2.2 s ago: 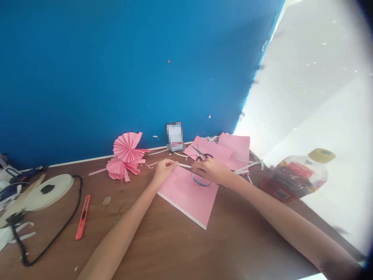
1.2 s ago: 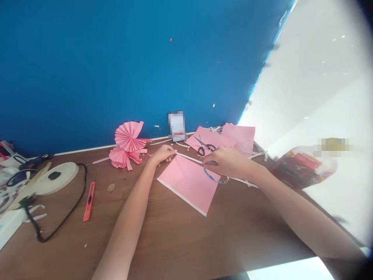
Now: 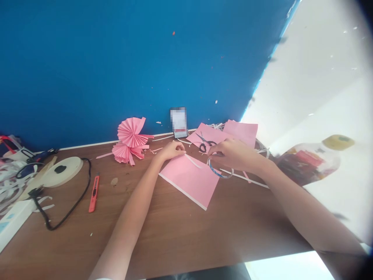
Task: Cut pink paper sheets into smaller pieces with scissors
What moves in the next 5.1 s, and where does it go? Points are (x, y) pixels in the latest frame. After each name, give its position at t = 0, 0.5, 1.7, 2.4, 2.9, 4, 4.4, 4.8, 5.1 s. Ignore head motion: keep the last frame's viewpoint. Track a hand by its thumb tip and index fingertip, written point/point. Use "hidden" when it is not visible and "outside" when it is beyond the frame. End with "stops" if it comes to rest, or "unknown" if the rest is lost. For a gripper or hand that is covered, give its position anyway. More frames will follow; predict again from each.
thin roll of double-sided tape: (221, 168) (221, 165) (238, 176) (237, 179) (237, 180) (236, 179) stops
left hand: (185, 152)/(184, 152) (183, 153)/(182, 153) (179, 153)/(176, 155) (178, 152)/(175, 153) (178, 153)/(177, 154) (179, 153)/(176, 154) (178, 152)/(176, 153) (179, 150)/(177, 150) (173, 155)/(172, 152)
right hand: (213, 156)/(210, 159) (212, 153)/(209, 155) (226, 171)/(226, 176) (233, 171)/(226, 173) stops

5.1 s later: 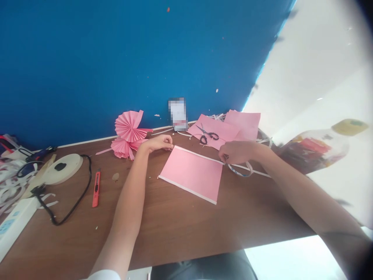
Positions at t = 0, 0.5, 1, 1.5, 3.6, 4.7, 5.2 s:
pink paper sheet with white taped edges: (192, 173) (194, 174) (190, 169) (185, 167) (175, 160) (183, 168) (186, 166)
thin roll of double-sided tape: (240, 168) (232, 161) (219, 148) hidden (211, 147) hidden hidden
left hand: (173, 148)/(172, 145) (208, 145)/(209, 145) (208, 147)/(208, 149) (204, 143)/(203, 147) (199, 139)/(199, 143) (201, 148)/(204, 144) (201, 144)/(199, 141)
right hand: (233, 162)/(229, 164) (223, 156)/(225, 158) (213, 145)/(211, 145) (207, 143)/(206, 147) (201, 141)/(200, 140) (207, 140)/(204, 134) (202, 146)/(200, 137)

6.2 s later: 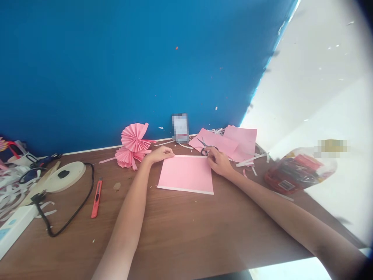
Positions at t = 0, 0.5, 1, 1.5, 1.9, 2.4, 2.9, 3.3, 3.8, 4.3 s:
pink paper sheet with white taped edges: (186, 173) (187, 179) (185, 178) (191, 191) (197, 194) (200, 191) (201, 192) (202, 192) (200, 192) (185, 191)
left hand: (175, 156)/(171, 158) (176, 161)/(175, 160) (176, 153)/(177, 154) (188, 160)/(182, 161) (197, 160)/(191, 162) (189, 149)/(188, 150) (191, 152)/(183, 157) (194, 156)/(197, 152) (197, 159)/(197, 162) (198, 160)/(201, 161)
right hand: (211, 157)/(205, 151) (206, 156)/(201, 154) (205, 161)/(200, 160) (203, 162)/(199, 162) (201, 167)/(200, 164) (205, 166)/(204, 167) (207, 167)/(205, 167) (208, 167)/(207, 167) (205, 161)/(199, 156) (203, 162)/(196, 156)

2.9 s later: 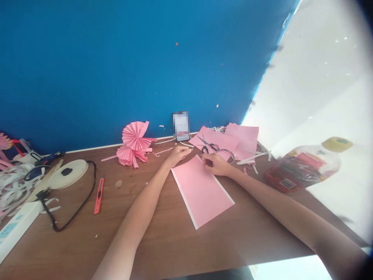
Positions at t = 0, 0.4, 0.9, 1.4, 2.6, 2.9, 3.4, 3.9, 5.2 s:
pink paper sheet with white taped edges: (202, 190) (203, 190) (201, 190) (185, 188) (187, 186) (187, 187) (184, 189) (182, 190) (181, 191)
left hand: (192, 150)/(183, 155) (194, 154)/(198, 150) (198, 158)/(198, 160) (199, 158)/(202, 159) (196, 157)/(200, 159) (196, 157)/(197, 159) (195, 156)/(196, 161) (195, 158)/(194, 163) (193, 162)/(194, 164)
right hand: (208, 165)/(206, 165) (208, 165)/(208, 166) (205, 160)/(200, 154) (203, 160)/(197, 154) (203, 160)/(196, 156) (202, 159)/(196, 154) (203, 161)/(195, 155) (201, 162)/(194, 158) (200, 163)/(193, 159)

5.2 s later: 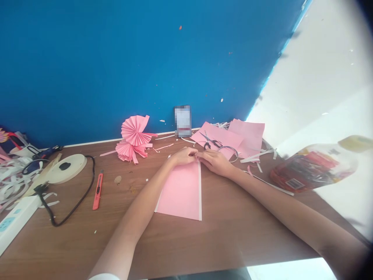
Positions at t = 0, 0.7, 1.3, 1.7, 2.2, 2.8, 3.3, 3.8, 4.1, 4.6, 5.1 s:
pink paper sheet with white taped edges: (182, 189) (183, 190) (197, 177) (189, 171) (182, 169) (182, 182) (182, 186) (189, 184) (189, 185) (189, 188) (187, 190)
white tape backing strip: hidden hidden (201, 151) (205, 153) (223, 156) (230, 169) (225, 165) stops
plain pink paper sheet: (249, 135) (249, 135) (249, 135) (249, 135) (249, 135) (249, 135) (250, 136) (248, 135) (242, 130) (240, 97) (195, 131)
left hand: (195, 159)/(195, 161) (195, 159)/(197, 161) (190, 146)/(189, 148) (181, 144)/(181, 146) (185, 148)/(186, 148) (189, 153)/(192, 154) (186, 151)/(190, 152) (186, 150)/(190, 152) (187, 151)/(189, 154) (189, 148)/(193, 147) (179, 134)/(188, 134)
right hand: (202, 160)/(195, 156) (202, 160)/(194, 155) (207, 154)/(199, 150) (215, 148)/(211, 150) (246, 125)/(248, 133) (209, 157)/(206, 153) (230, 138)/(235, 130) (249, 134)/(259, 129) (254, 129)/(263, 125) (257, 96)/(255, 90) (207, 120)/(206, 116)

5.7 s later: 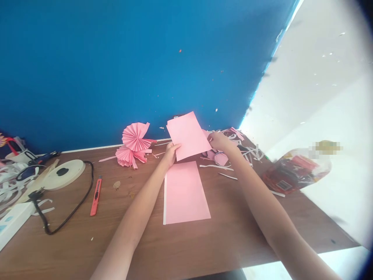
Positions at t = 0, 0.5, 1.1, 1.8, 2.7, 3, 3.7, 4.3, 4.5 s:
plain pink paper sheet: (188, 136) (192, 137) (191, 147) (186, 151) (184, 146) (184, 146) (177, 139) (174, 137) (174, 136)
black-handled scissors: (212, 149) (212, 145) (213, 140) (221, 147) (217, 155) (213, 153) (202, 147) (201, 150) (201, 150)
left hand: (181, 144)/(182, 140) (185, 152)/(184, 147) (188, 149)/(186, 144) (181, 152)/(179, 147) (179, 150)/(177, 147) (177, 149)/(173, 148) (172, 143)/(168, 143) (171, 140)/(169, 139) (171, 139)/(168, 139)

